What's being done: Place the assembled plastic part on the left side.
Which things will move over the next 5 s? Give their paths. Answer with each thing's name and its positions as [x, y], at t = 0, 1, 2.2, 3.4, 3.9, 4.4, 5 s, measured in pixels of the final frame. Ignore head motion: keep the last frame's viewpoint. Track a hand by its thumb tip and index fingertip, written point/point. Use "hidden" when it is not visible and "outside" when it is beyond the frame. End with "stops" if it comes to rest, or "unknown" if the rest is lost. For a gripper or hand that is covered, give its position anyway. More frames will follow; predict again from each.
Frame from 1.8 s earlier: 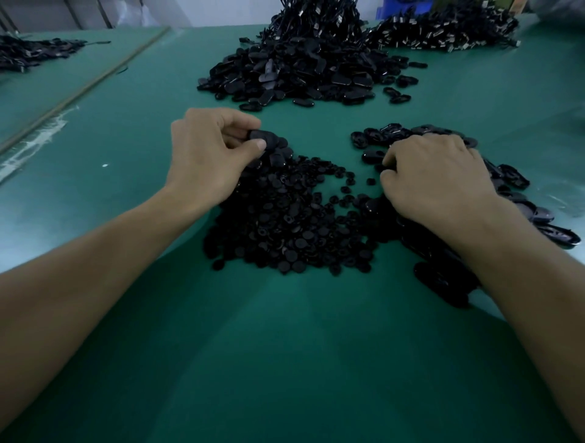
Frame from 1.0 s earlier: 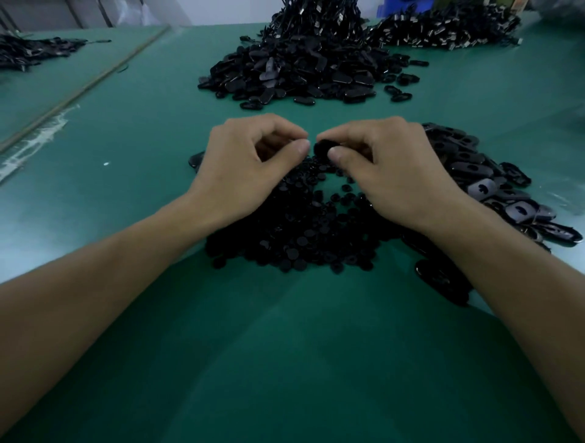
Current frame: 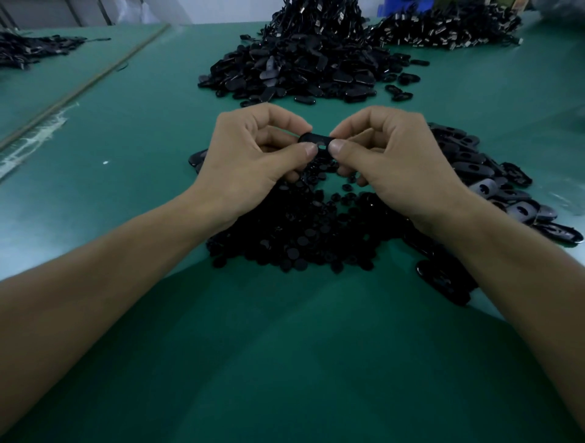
black oval plastic shell: [317, 143] [304, 144] [301, 150] [315, 145] [314, 144] [319, 147] [307, 147]
small round black button: hidden hidden [314, 162] [325, 141] hidden hidden hidden
left hand: [314, 152]/[308, 137] [293, 134]/[300, 131] [297, 147]/[301, 139] [318, 162]/[322, 136] [315, 160]/[317, 137] [317, 160]/[324, 142] [308, 152]/[317, 138]
right hand: [329, 143]/[332, 140] [312, 190]/[312, 190] [319, 163]/[308, 151] [329, 135]/[325, 132] [322, 152]/[323, 144] [325, 148]/[336, 141] [324, 151]/[320, 145]

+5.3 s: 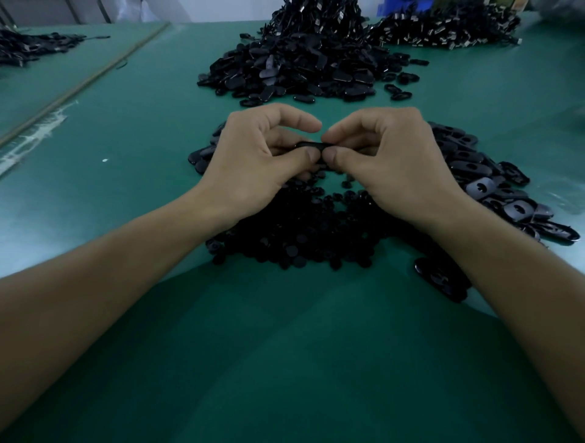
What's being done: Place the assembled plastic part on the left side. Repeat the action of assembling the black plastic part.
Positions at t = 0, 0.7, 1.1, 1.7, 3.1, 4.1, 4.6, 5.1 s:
black oval plastic shell: [315, 149] [321, 156] [318, 152] [254, 147] hidden hidden hidden hidden
black oval plastic shell: hidden hidden hidden hidden hidden [320, 138] [320, 140] [298, 146]
left hand: [314, 155]/[317, 132] [318, 164]/[319, 150] [309, 155]/[309, 143] [262, 134]/[259, 127] [291, 153]/[290, 151] [317, 149]/[316, 135] [309, 141]/[308, 132] [308, 132]/[308, 129]
right hand: [323, 150]/[323, 139] [326, 153]/[332, 151] [332, 145]/[322, 141] [394, 163]/[395, 155] [408, 137]/[411, 144] [324, 139]/[324, 130] [330, 137]/[328, 134] [321, 153]/[313, 137]

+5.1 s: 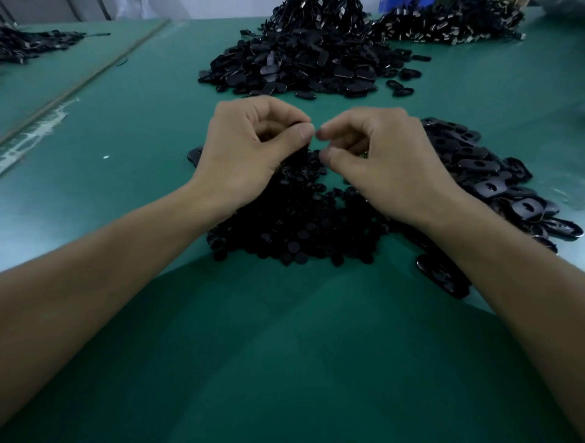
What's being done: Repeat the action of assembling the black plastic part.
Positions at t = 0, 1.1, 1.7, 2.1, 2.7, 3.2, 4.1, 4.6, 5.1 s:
black oval plastic shell: [300, 142] [296, 130] [291, 127] [289, 126] [305, 136] [313, 133] [311, 132] [316, 140] [316, 142]
small round black button: hidden hidden hidden [309, 163] [319, 133] hidden hidden hidden hidden
left hand: [310, 127]/[310, 125] [294, 126]/[286, 115] [289, 122]/[281, 113] [285, 120]/[277, 113] [299, 136]/[288, 128] [314, 140]/[303, 125] [311, 136]/[305, 120] [313, 142]/[304, 125] [317, 150]/[310, 130]
right hand: [323, 149]/[315, 133] [302, 183]/[295, 182] [318, 159]/[298, 160] [317, 155]/[301, 152] [320, 134]/[318, 123] [323, 130]/[323, 126] [320, 130]/[317, 110] [323, 145]/[323, 134] [326, 145]/[326, 139]

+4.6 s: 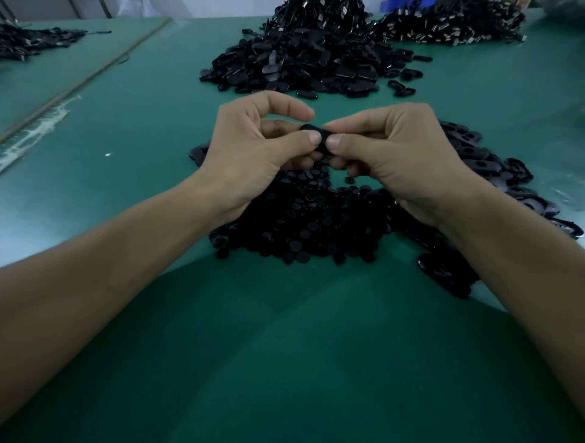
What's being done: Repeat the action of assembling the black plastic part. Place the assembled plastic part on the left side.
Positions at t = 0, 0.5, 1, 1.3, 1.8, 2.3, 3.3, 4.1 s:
black oval plastic shell: [319, 139] [319, 141] [311, 142] [265, 131] [252, 139] hidden hidden hidden
black oval plastic shell: hidden hidden hidden hidden hidden [380, 127] [319, 135] [300, 121]
left hand: [316, 141]/[307, 124] [319, 149]/[312, 129] [309, 145]/[304, 131] [270, 123]/[268, 114] [263, 138]/[255, 131] [275, 122]/[276, 126] [312, 133]/[313, 118] [303, 130]/[296, 105]
right hand: [326, 144]/[326, 133] [329, 144]/[329, 138] [338, 136]/[322, 126] [389, 155]/[387, 147] [401, 154]/[386, 151] [394, 132]/[380, 111] [329, 137]/[330, 129] [308, 187]/[309, 184]

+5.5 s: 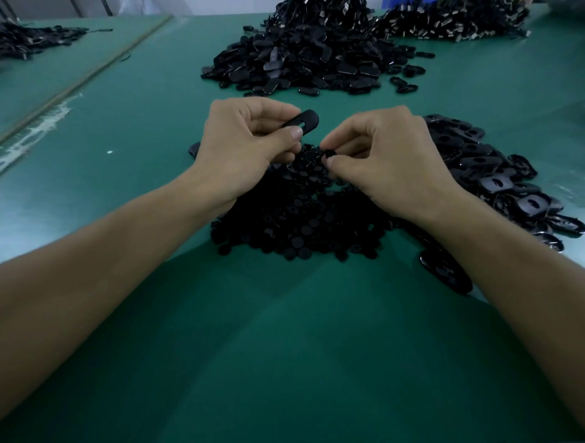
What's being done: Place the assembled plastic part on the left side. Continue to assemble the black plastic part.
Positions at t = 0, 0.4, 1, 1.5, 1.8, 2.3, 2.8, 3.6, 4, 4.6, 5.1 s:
black oval plastic shell: [301, 124] [306, 133] [312, 140] [315, 141] [320, 142] [314, 143] [319, 145] [318, 151] [280, 128] [258, 141] hidden
small round black button: [328, 153] [312, 150] [321, 143] hidden hidden hidden hidden hidden hidden hidden hidden
left hand: [299, 133]/[299, 118] [303, 142]/[308, 124] [315, 147]/[320, 134] [317, 151]/[326, 135] [319, 155]/[328, 136] [318, 150]/[323, 137] [319, 153]/[319, 140] [316, 160]/[315, 150] [277, 124]/[279, 116] [263, 133]/[262, 130] [269, 127]/[266, 122]
right hand: [326, 158]/[319, 147] [316, 149]/[311, 145] [329, 139]/[315, 135] [330, 141]/[322, 137] [330, 144]/[339, 139] [325, 141]/[325, 129] [326, 145]/[332, 141] [324, 154]/[330, 154] [383, 139]/[373, 114] [369, 150]/[372, 133] [400, 126]/[385, 124]

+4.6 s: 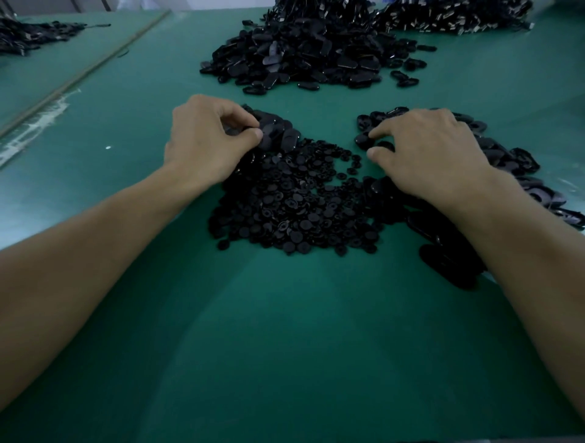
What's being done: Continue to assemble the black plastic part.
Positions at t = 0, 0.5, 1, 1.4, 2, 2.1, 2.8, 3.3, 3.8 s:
black oval plastic shell: hidden [380, 126] [323, 135] [318, 127] [302, 104] [305, 107] [304, 128] [305, 121] [310, 130]
left hand: [261, 127]/[261, 124] [268, 121]/[265, 116] [316, 130]/[319, 127] [314, 134]/[309, 118] [293, 112]/[308, 98] [294, 113]/[305, 94] [293, 122]/[301, 114] [297, 123]/[304, 112] [305, 134]/[312, 121]
right hand: [369, 145]/[373, 127] [401, 119]/[386, 118] [320, 143]/[324, 116] [330, 128]/[328, 124] [307, 184]/[310, 177] [311, 183]/[311, 181] [317, 164]/[310, 171] [324, 144]/[309, 141] [324, 137]/[317, 130]

